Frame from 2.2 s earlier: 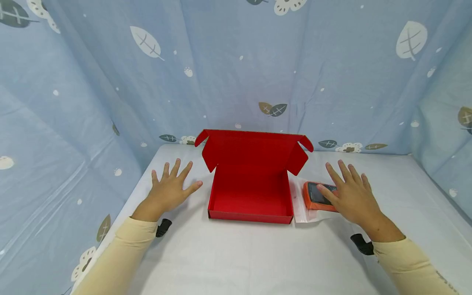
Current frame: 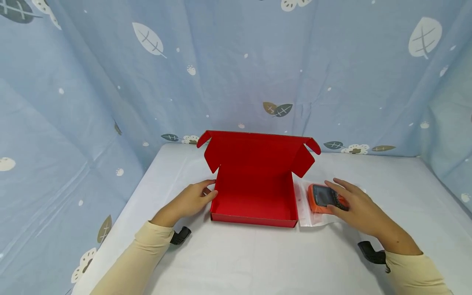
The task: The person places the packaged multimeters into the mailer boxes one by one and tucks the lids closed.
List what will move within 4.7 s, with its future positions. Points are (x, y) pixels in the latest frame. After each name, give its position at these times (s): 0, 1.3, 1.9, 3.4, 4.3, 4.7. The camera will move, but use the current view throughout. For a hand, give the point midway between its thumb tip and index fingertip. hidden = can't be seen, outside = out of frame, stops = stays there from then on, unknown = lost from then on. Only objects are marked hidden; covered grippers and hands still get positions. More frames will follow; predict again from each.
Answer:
right hand: (326, 197) (332, 207) (333, 208) (336, 209) (331, 210) (325, 208)

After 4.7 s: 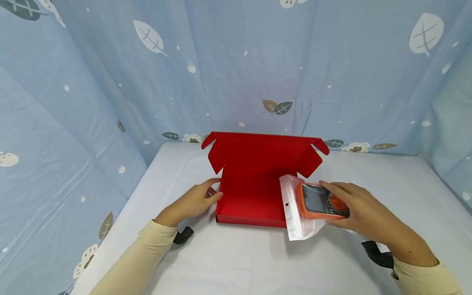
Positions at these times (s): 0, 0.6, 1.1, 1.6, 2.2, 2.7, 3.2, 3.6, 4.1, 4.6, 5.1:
red cardboard mailer box: (260, 183) (261, 182) (254, 177) (262, 167) (264, 167) (265, 166) (265, 166) stops
orange multimeter in plastic bag: (322, 203) (313, 204) (298, 200) (283, 199) (272, 198) (266, 194) (262, 192) (259, 192) (258, 192) (258, 194) (258, 197)
right hand: (324, 205) (315, 206) (301, 202) (285, 200) (274, 199) (267, 195) (262, 194) (259, 193) (258, 193) stops

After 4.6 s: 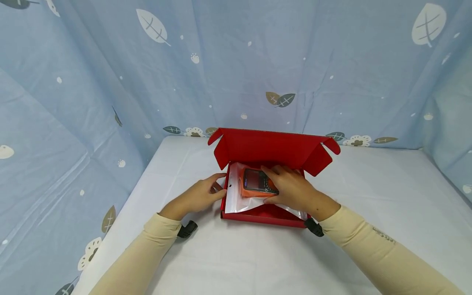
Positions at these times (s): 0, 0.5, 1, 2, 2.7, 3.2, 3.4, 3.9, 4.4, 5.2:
orange multimeter in plastic bag: (262, 185) (261, 188) (262, 188) (261, 189) (260, 190) (261, 189) (262, 189) (270, 191) stops
left hand: (225, 184) (225, 182) (228, 184) (229, 186) (229, 186) (229, 186) (229, 186) (227, 184) (218, 175) (216, 165)
right hand: (262, 187) (262, 188) (262, 187) (261, 190) (260, 191) (260, 191) (260, 190) (276, 187) (299, 182) (347, 156)

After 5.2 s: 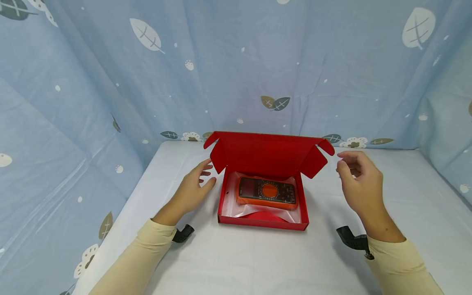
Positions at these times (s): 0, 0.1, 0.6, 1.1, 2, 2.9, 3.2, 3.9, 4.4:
left hand: (212, 169) (211, 167) (214, 166) (215, 168) (217, 169) stops
right hand: (341, 157) (339, 156) (329, 159) (322, 160) (317, 163) (313, 162) (312, 163) (311, 165) (311, 170)

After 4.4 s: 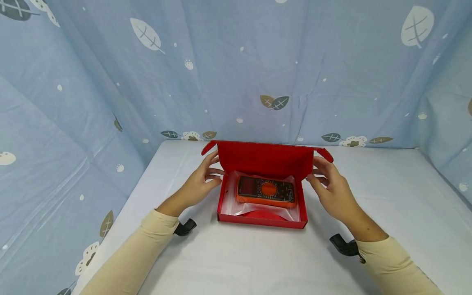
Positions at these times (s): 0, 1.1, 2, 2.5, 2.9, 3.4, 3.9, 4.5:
red cardboard mailer box: (263, 172) (262, 182) (262, 196) stops
left hand: (219, 165) (216, 177) (215, 184) (218, 190) (215, 202) (215, 216) (213, 221) (217, 221)
right hand: (310, 168) (308, 187) (306, 201) stops

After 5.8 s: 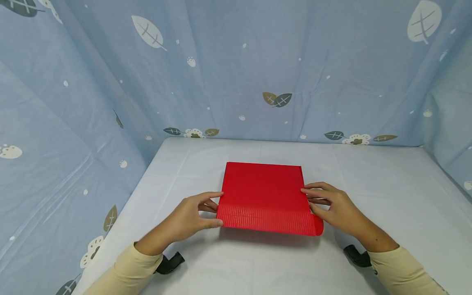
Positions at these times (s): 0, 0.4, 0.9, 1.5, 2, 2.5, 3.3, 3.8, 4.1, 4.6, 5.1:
red cardboard mailer box: (264, 197) (264, 194) (264, 193) (264, 193) (264, 194) (265, 194) (264, 193) (264, 193) (264, 193) (263, 191) (263, 187)
left hand: (221, 210) (225, 208) (226, 206) (226, 206) (226, 206) (226, 206) (225, 207) (225, 206) (225, 207) (226, 201) (227, 198)
right hand: (305, 201) (304, 196) (309, 210) (301, 218) (301, 218) (301, 219) (299, 218) (300, 213) (299, 213) (297, 207) (296, 207)

